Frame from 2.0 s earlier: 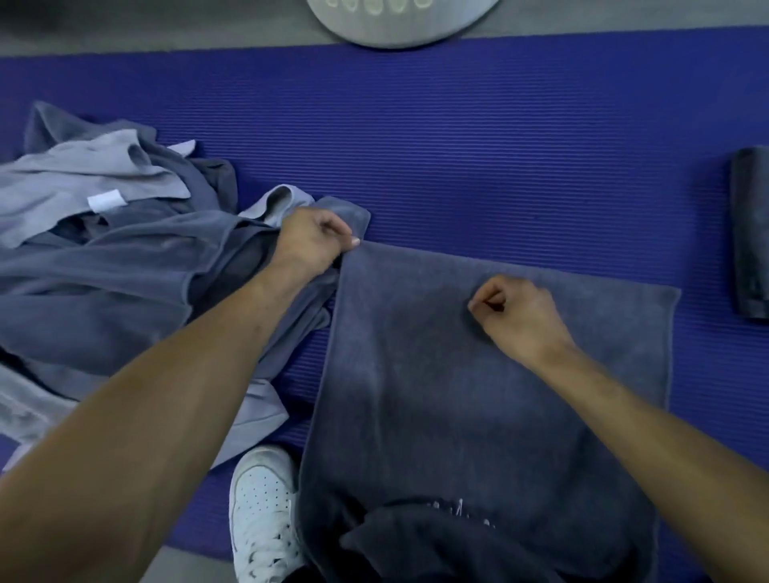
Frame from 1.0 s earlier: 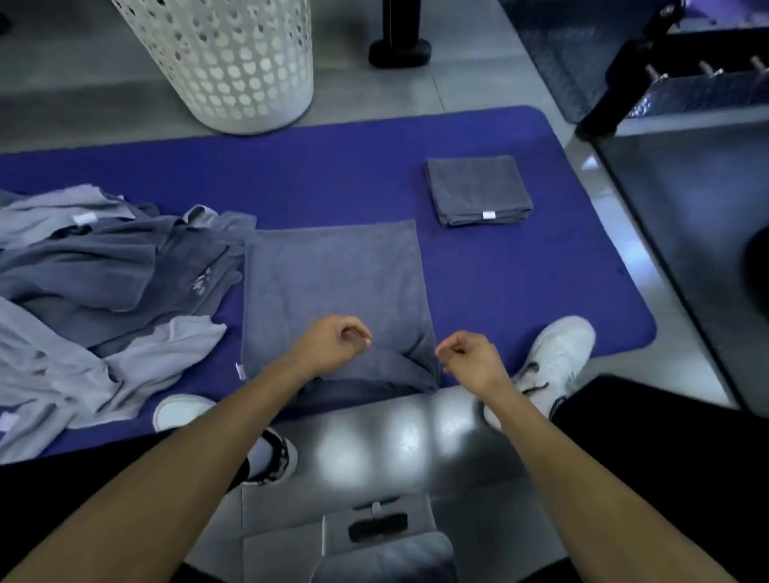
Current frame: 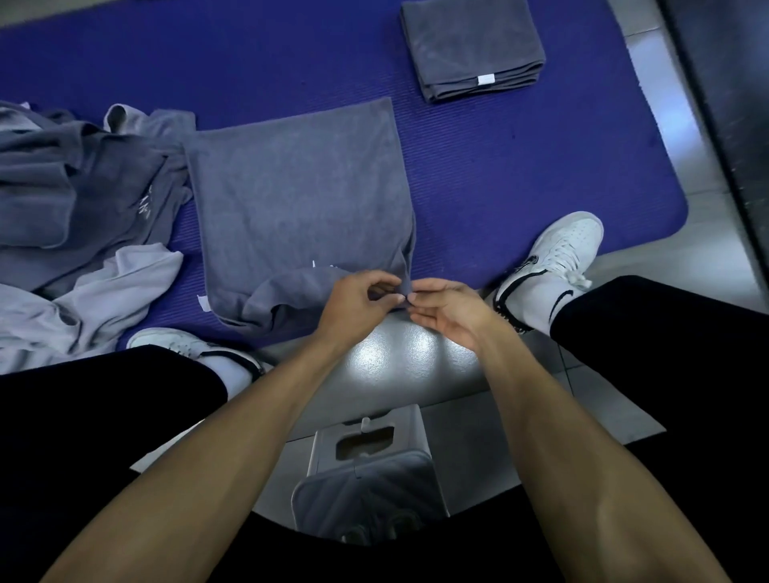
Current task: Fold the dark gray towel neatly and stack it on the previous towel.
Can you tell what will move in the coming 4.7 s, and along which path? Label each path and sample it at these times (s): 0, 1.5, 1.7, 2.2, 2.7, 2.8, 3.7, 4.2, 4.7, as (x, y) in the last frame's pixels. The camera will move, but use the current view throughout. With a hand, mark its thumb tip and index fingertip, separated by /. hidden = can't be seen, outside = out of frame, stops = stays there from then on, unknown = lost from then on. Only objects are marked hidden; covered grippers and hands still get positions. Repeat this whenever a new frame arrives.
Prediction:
dark gray towel: (306, 222) (299, 217) (293, 214) (283, 213) (292, 239) (296, 264) (305, 242) (308, 235) (331, 237)
left hand: (399, 297)/(398, 283) (274, 319)/(282, 312) (228, 346)/(230, 324) (242, 323)/(247, 320) (203, 329)/(199, 331) (197, 347)/(195, 341) (248, 205)/(238, 198) (355, 187)/(362, 180) (377, 159)/(372, 163)
right hand: (407, 300)/(407, 287) (357, 284)/(340, 277) (331, 290)/(318, 283) (330, 291)/(328, 291) (394, 285)/(396, 278) (415, 308)/(416, 296) (330, 185)/(333, 182) (366, 179)/(360, 178) (403, 229)/(405, 231)

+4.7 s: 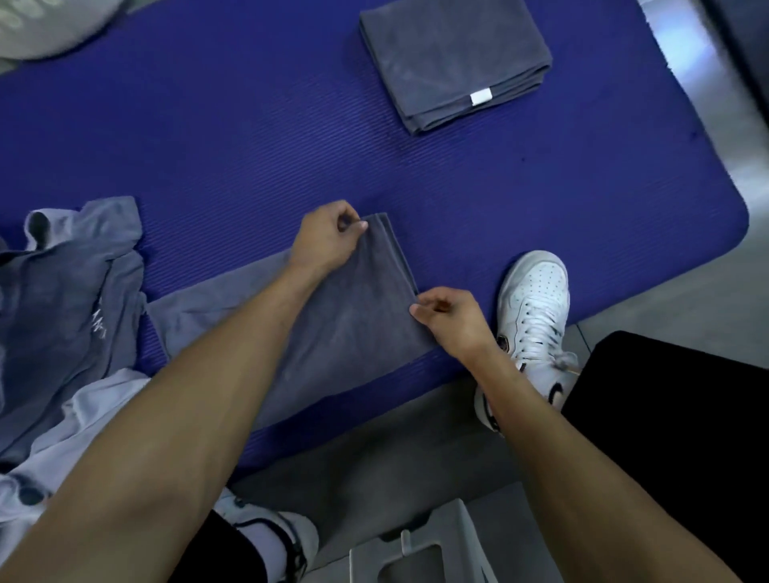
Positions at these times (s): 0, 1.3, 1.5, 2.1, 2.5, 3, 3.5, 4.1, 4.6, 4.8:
dark gray towel: (324, 327) (300, 348) (246, 368) hidden (10, 572) hidden outside outside (315, 448) (322, 452)
left hand: (363, 223)/(357, 228) (281, 238)/(270, 253) (175, 221)/(154, 245) unknown
right hand: (410, 306)/(412, 306) (421, 314)/(431, 337) (388, 294)/(408, 307) unknown

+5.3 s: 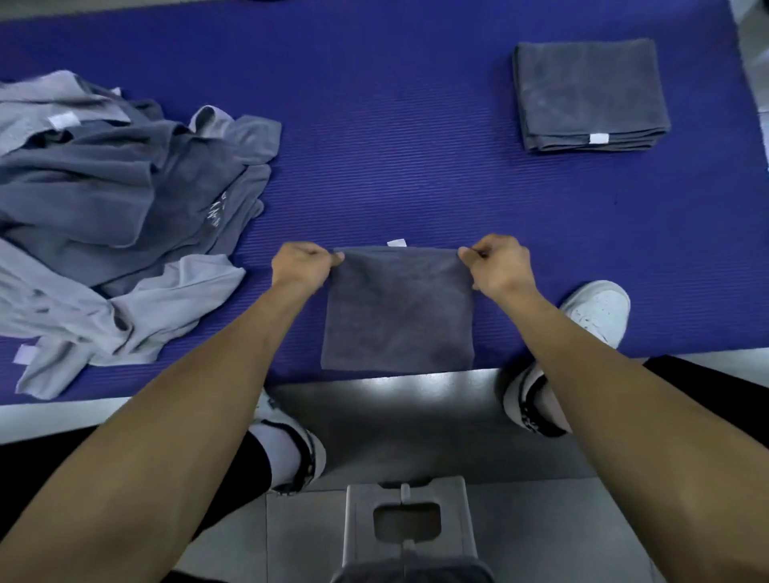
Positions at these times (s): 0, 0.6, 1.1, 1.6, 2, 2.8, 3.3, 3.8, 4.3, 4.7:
dark gray towel: (399, 309) (398, 296) (398, 296) (398, 296) (397, 289) (542, 249) (617, 133) (587, 109) (577, 98) (582, 98)
left hand: (342, 251)/(335, 264) (383, 288)/(372, 262) (372, 303)/(361, 269) (365, 354)/(365, 343) (368, 313)/(372, 310) (478, 171)/(465, 154) (613, 2)/(588, 10) (574, 27)/(555, 28) (567, 52)/(539, 25) (542, 62)/(550, 55)
right hand: (463, 245)/(467, 260) (415, 300)/(421, 267) (430, 327)/(440, 294) (439, 359)/(438, 333) (451, 324)/(447, 308) (701, 229)/(728, 204) outside (691, 21)/(693, 34) (670, 62)/(683, 52) (650, 76)/(658, 66)

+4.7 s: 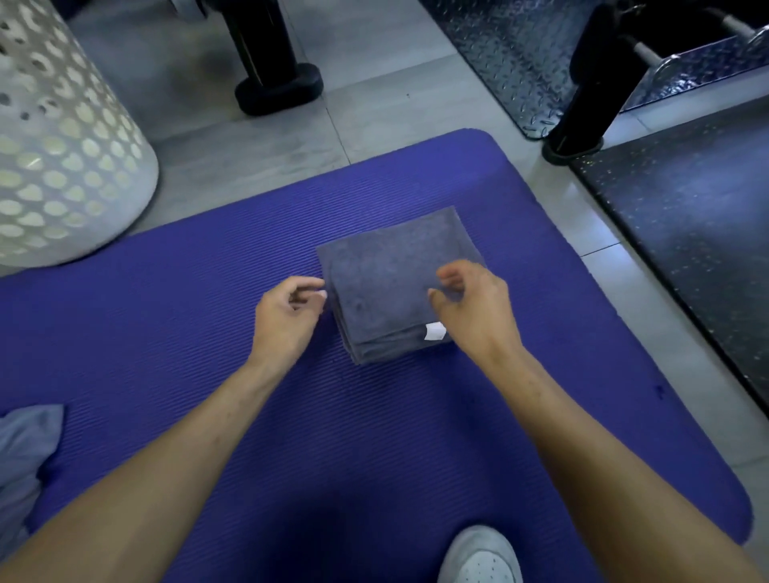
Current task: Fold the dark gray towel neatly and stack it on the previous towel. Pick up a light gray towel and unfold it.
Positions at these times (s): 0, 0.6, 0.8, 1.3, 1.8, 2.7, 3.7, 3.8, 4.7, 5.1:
left hand: (321, 292)/(326, 285) outside outside outside outside unknown
right hand: (431, 289)/(439, 273) outside outside outside outside unknown

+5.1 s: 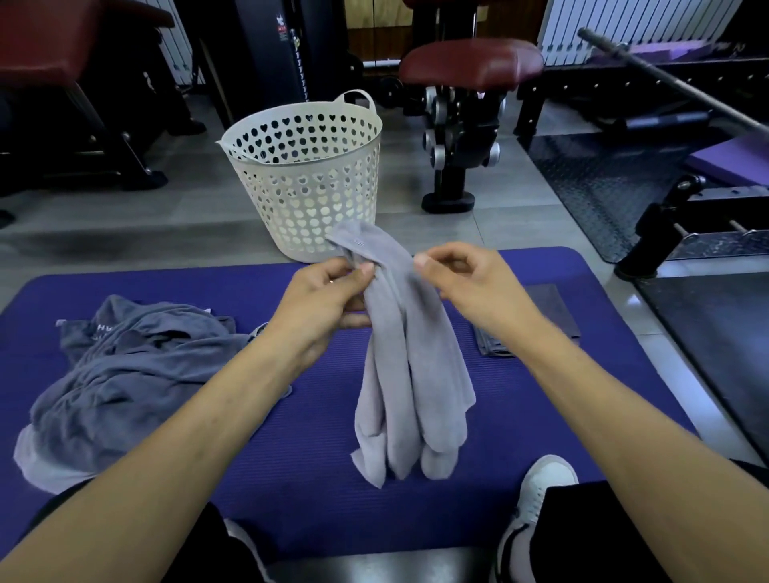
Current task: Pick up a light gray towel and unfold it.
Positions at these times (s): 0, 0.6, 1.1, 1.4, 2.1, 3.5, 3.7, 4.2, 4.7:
light gray towel: (408, 361) (394, 371) (402, 362) (385, 361) (372, 370) (378, 382) (377, 385) (391, 402) (375, 386)
left hand: (372, 270)/(383, 274) (360, 310)/(360, 240) (349, 272)/(357, 271) (332, 316)/(325, 307) (350, 305)/(355, 301) (371, 295)/(384, 297) (367, 326)/(368, 324) (413, 338)/(410, 340) (364, 282)/(378, 287)
right hand: (414, 261)/(417, 264) (407, 298)/(422, 313) (402, 319)/(412, 299) (421, 309)/(415, 316) (422, 321)/(434, 332) (413, 322)/(421, 318) (443, 304)/(433, 304) (435, 299)/(426, 301) (426, 331)/(428, 298)

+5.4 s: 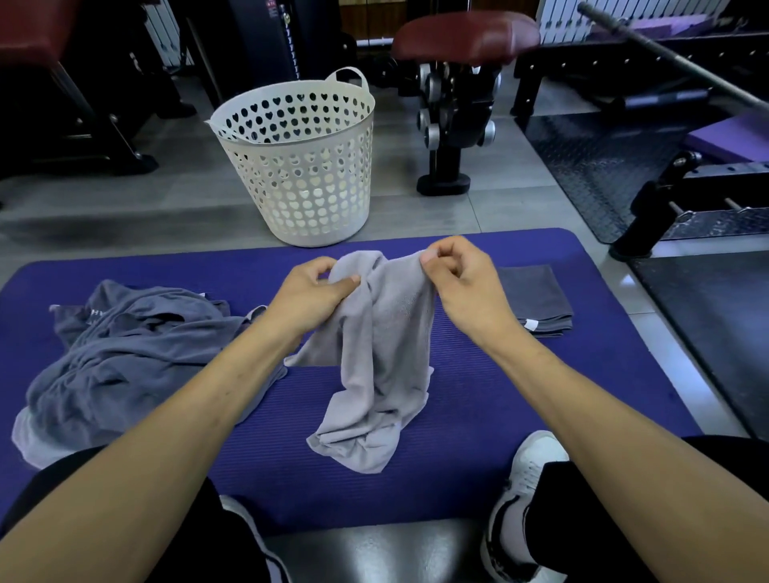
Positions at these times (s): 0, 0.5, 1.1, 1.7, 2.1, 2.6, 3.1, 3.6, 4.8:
light gray towel: (375, 349) (371, 369) (382, 362) (392, 355) (390, 364) (374, 342) hidden hidden outside
left hand: (358, 273)/(355, 275) (384, 297)/(389, 297) (384, 323)/(376, 298) (351, 325)/(348, 328) (349, 282)/(344, 297) (295, 197)/(290, 193) unknown
right hand: (428, 253)/(426, 265) (399, 286)/(393, 290) (424, 260)/(420, 269) (442, 254)/(437, 265) (455, 291)/(449, 285) (500, 169)/(496, 180) unknown

